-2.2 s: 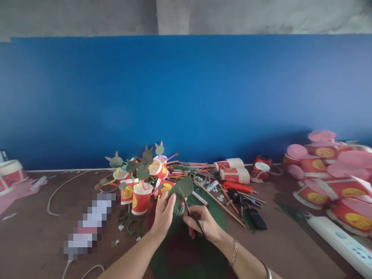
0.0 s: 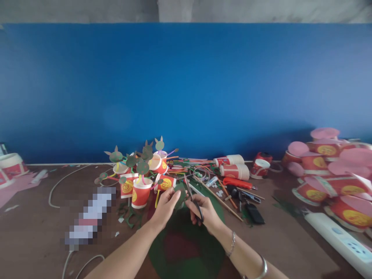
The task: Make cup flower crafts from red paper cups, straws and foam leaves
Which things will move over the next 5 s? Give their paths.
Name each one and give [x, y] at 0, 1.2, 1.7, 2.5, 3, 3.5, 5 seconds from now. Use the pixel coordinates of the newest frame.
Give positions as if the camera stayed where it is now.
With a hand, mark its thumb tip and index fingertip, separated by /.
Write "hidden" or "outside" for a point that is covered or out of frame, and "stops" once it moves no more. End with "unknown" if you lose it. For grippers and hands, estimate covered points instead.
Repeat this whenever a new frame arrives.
black-handled scissors: [192, 199] [189, 207] [190, 206] stops
left hand: [181, 192]/[181, 199] [180, 193]/[178, 194] [184, 196]/[180, 198] [182, 196]/[178, 193] [180, 194]/[177, 192] [181, 195]/[178, 192] [180, 192]/[181, 199]
right hand: [185, 200]/[187, 205] [179, 210]/[182, 211] [181, 208]/[183, 209] stops

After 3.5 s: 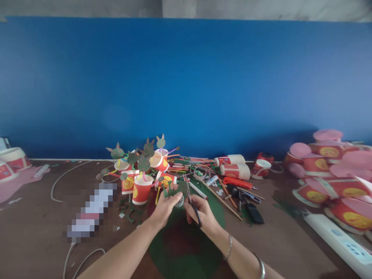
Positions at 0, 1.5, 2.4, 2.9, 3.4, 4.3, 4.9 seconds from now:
left hand: [182, 193]/[178, 190] [180, 189]/[181, 197] [178, 189]/[178, 195] [175, 187]/[170, 196] [176, 186]/[175, 196] [180, 190]/[179, 196] [178, 189]/[173, 196]

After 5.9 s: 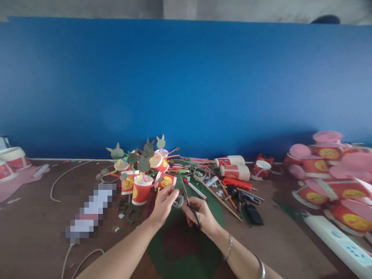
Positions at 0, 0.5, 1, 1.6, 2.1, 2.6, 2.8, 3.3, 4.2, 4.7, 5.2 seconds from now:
right hand: [180, 207]/[184, 211] [181, 206]/[184, 212] [181, 208]/[183, 211] [181, 206]/[185, 212] [180, 209]/[184, 211] [180, 209]/[185, 213] [181, 207]/[186, 213] [182, 207]/[185, 212] [181, 208]/[185, 213] [181, 206]/[184, 208] [181, 208]/[182, 201]

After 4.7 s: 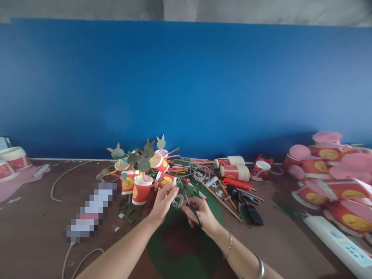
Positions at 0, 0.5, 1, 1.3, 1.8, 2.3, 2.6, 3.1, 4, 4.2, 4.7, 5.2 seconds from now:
black-handled scissors: [189, 204] [189, 204] [190, 204] [190, 204] [190, 203] [190, 203] [190, 204] [189, 204] [189, 204] [189, 204] [189, 204] [202, 192]
left hand: [178, 188]/[177, 196] [180, 191]/[181, 200] [178, 190]/[176, 199] [178, 189]/[175, 198] [179, 189]/[176, 198] [178, 188]/[175, 197] [176, 186]/[173, 196] [174, 186]/[170, 196] [175, 186]/[170, 196] [175, 186]/[170, 197] [174, 186]/[170, 196] [183, 196]/[180, 203]
right hand: [181, 206]/[184, 208] [181, 208]/[182, 201] [180, 208]/[181, 202] [181, 206]/[181, 200] [182, 206]/[184, 192] [182, 206]/[183, 193] [182, 206]/[183, 194] [182, 207]/[183, 195] [182, 207]/[183, 195] [182, 207]/[183, 195] [182, 208]/[182, 198] [194, 191]/[200, 180]

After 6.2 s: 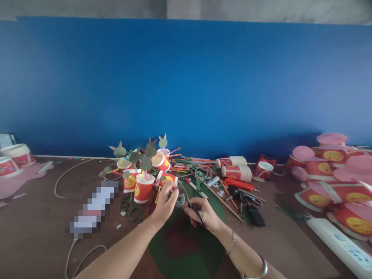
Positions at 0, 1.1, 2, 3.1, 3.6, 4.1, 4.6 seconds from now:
black-handled scissors: [191, 204] [191, 183] [204, 191] [191, 201] [191, 200] stops
rounded green foam piece: hidden hidden [186, 189] [178, 182] [180, 184] stops
left hand: [177, 189]/[176, 194] [190, 217]/[187, 215] [182, 194]/[183, 195] [176, 186]/[174, 197] [179, 188]/[176, 200] [182, 190]/[179, 202] [182, 190]/[182, 201]
right hand: [183, 208]/[184, 211] [195, 193]/[193, 184] [193, 190]/[196, 183] [181, 204]/[183, 205] [182, 203]/[184, 206] [182, 202]/[186, 205] [183, 201]/[187, 206]

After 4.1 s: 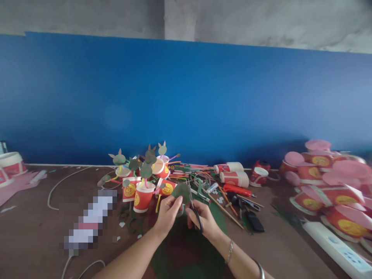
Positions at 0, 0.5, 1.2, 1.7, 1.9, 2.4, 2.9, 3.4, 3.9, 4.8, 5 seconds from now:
left hand: [183, 197]/[180, 210] [183, 197]/[183, 209] [183, 198]/[182, 208] [179, 195]/[178, 208] [179, 194]/[178, 208] [181, 196]/[178, 209] [178, 194]/[177, 206] [180, 195]/[178, 208] [180, 195]/[178, 207] [177, 193]/[175, 204] [178, 194]/[176, 205]

